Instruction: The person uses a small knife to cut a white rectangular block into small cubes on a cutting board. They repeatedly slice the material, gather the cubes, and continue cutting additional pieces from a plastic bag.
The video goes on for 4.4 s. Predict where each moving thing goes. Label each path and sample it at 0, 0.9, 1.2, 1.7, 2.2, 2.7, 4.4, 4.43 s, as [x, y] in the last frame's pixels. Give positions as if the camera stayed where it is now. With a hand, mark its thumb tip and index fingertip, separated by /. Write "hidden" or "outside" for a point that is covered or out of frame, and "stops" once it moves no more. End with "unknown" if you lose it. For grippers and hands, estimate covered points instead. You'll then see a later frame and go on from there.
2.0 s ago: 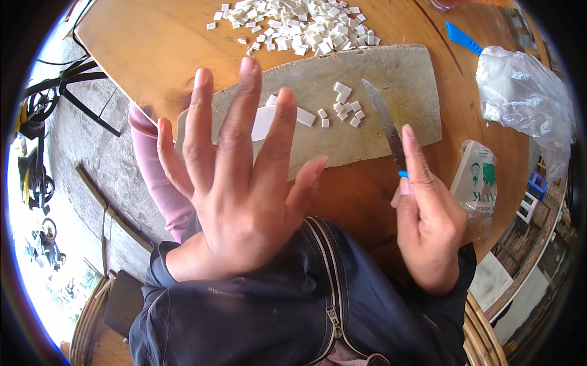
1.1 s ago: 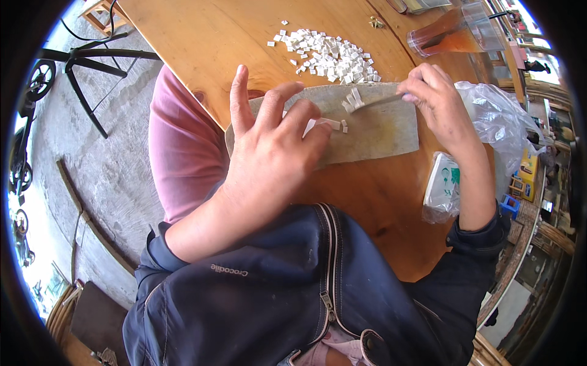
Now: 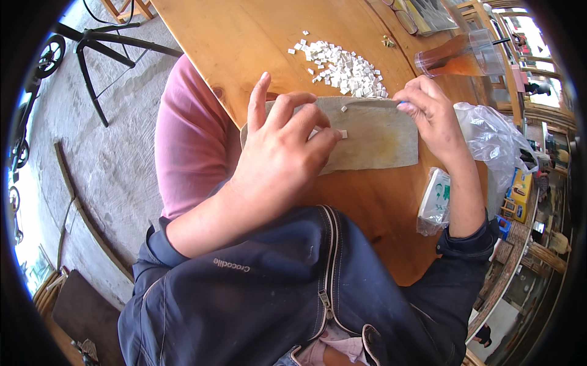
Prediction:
small knife with blue handle: [385, 102] [386, 166] [372, 162] [357, 158] [355, 155] [354, 159] [344, 158] [344, 158]
left hand: [317, 147]/[334, 135] [330, 154]/[341, 136] [320, 163]/[343, 134] [321, 166]/[343, 135] [318, 169]/[337, 139] [317, 166]/[340, 139] [312, 174]/[329, 143] [312, 174]/[329, 143]
right hand: [401, 104]/[397, 97] [392, 190]/[392, 159] [384, 194]/[379, 153] [366, 201]/[365, 153] [366, 197]/[362, 145] [362, 203]/[361, 151] [358, 205]/[350, 155] [356, 204]/[349, 155]

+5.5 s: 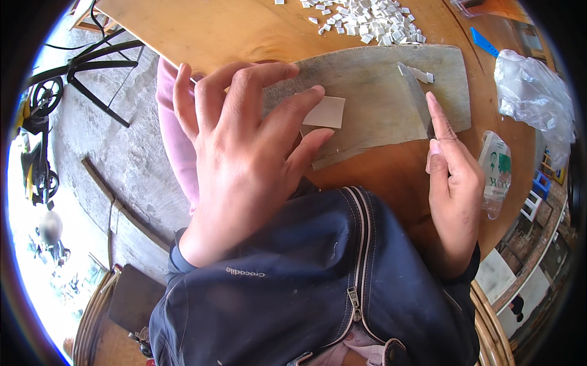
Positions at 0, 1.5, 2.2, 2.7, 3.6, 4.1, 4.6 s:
small knife with blue handle: [424, 114] [406, 126] [387, 111] [400, 128] [381, 108] [397, 125] [379, 110]
flat white rectangular block: [324, 112] [363, 88] [359, 85] [361, 82] [359, 81] [357, 85] [353, 84]
left hand: [314, 133]/[311, 94] [337, 111]/[354, 88] [337, 113]/[365, 82] [342, 101]/[360, 79] [339, 112]/[359, 86] [339, 114]/[356, 89] [339, 116]/[354, 89]
right hand: [439, 149]/[429, 99] [419, 166]/[415, 107] [399, 170]/[397, 100] [418, 173]/[409, 116] [402, 170]/[386, 106] [415, 169]/[403, 111] [400, 166]/[382, 104]

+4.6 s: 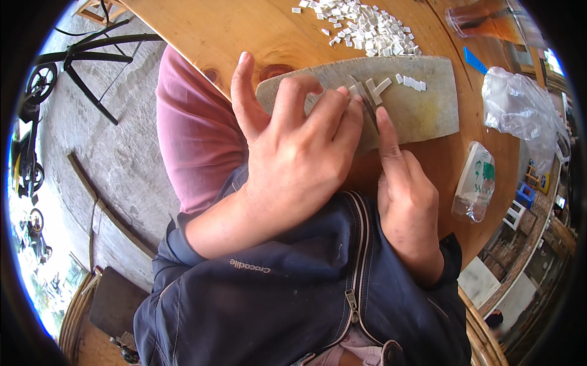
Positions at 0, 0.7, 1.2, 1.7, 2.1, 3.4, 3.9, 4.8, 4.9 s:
small knife with blue handle: [374, 119] [378, 132] [369, 114] [374, 133] [363, 117] [363, 134] [356, 128] [383, 130] [384, 130]
flat white rectangular block: [354, 93] [353, 96] [352, 96] [349, 100] [347, 100] [332, 105] [331, 104] [347, 104] [349, 104]
left hand: [339, 123]/[354, 99] [336, 132]/[337, 111] [333, 140]/[334, 107] [328, 145]/[343, 108] [327, 146]/[342, 111] [319, 132]/[330, 104] [329, 136]/[332, 111] [319, 144]/[343, 111] [320, 145]/[344, 112]
right hand: [392, 171]/[379, 113] [393, 170]/[383, 120] [383, 176]/[374, 110] [393, 173]/[379, 123] [375, 170]/[368, 106] [393, 189]/[378, 125] [391, 189]/[372, 125] [414, 162]/[389, 121] [416, 163]/[388, 122]

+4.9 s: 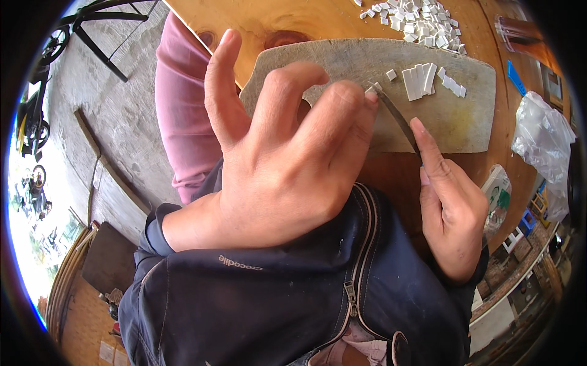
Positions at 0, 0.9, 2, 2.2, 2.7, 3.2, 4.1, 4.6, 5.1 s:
small knife with blue handle: [406, 130] [400, 130] [465, 117] [461, 114] [452, 119] [431, 119] [422, 121] [404, 135] [408, 124]
narrow white strip: [407, 85] [407, 85] [414, 80] [409, 79] [409, 83] [399, 124] [368, 87] stops
left hand: [329, 133]/[364, 101] [326, 136]/[354, 105] [371, 76]/[374, 48] [383, 94]/[383, 73] [387, 95]/[384, 78] [394, 125]/[376, 102] [354, 96]/[356, 82] [348, 109]/[369, 94] [328, 120]/[361, 96]
right hand: [433, 175]/[413, 123] [425, 176]/[406, 126] [472, 150]/[473, 98] [468, 146]/[471, 94] [457, 150]/[458, 96] [439, 148]/[434, 94] [434, 157]/[432, 102] [414, 178]/[415, 116] [428, 172]/[417, 113]

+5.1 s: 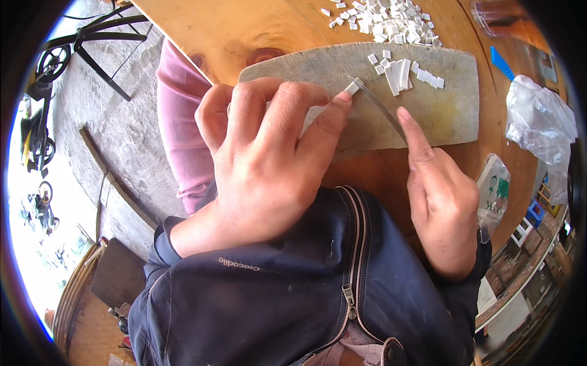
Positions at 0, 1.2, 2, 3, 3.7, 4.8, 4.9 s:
small knife with blue handle: [394, 123] [391, 131] [386, 131] [422, 98] [438, 86] [416, 94] [388, 103]
narrow white strip: hidden hidden hidden [384, 74] [378, 68] [380, 65] [362, 46]
right hand: [420, 168]/[400, 111] [412, 174]/[395, 111] [413, 170]/[391, 122] [437, 126]/[432, 76] [447, 111]/[445, 63] [427, 121]/[418, 78] [402, 136]/[392, 94]

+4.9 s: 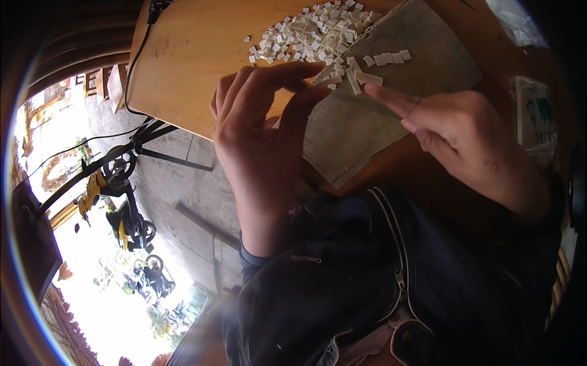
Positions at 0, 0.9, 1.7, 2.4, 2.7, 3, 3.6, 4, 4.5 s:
small knife with blue handle: [381, 99] [389, 101] [394, 98] [406, 97] [403, 98] [409, 105] [408, 104] [407, 102] [408, 108]
narrow white strip: [323, 74] [340, 105] [349, 96] [352, 97] [353, 102] [354, 103] [354, 104] [353, 105] hidden
left hand: [312, 88]/[307, 76] [341, 114]/[330, 105] [345, 126]/[345, 106] [350, 131]/[351, 106] [350, 134]/[351, 109] [351, 135]/[353, 108] [355, 142]/[350, 116] [350, 145]/[349, 116] unknown
right hand: [413, 117]/[375, 91] [439, 130]/[388, 89] [453, 124]/[391, 89] [459, 120]/[400, 89] [456, 117]/[399, 88] [453, 123]/[401, 94] [456, 124]/[401, 96] [456, 116]/[401, 91] [453, 123]/[401, 97]

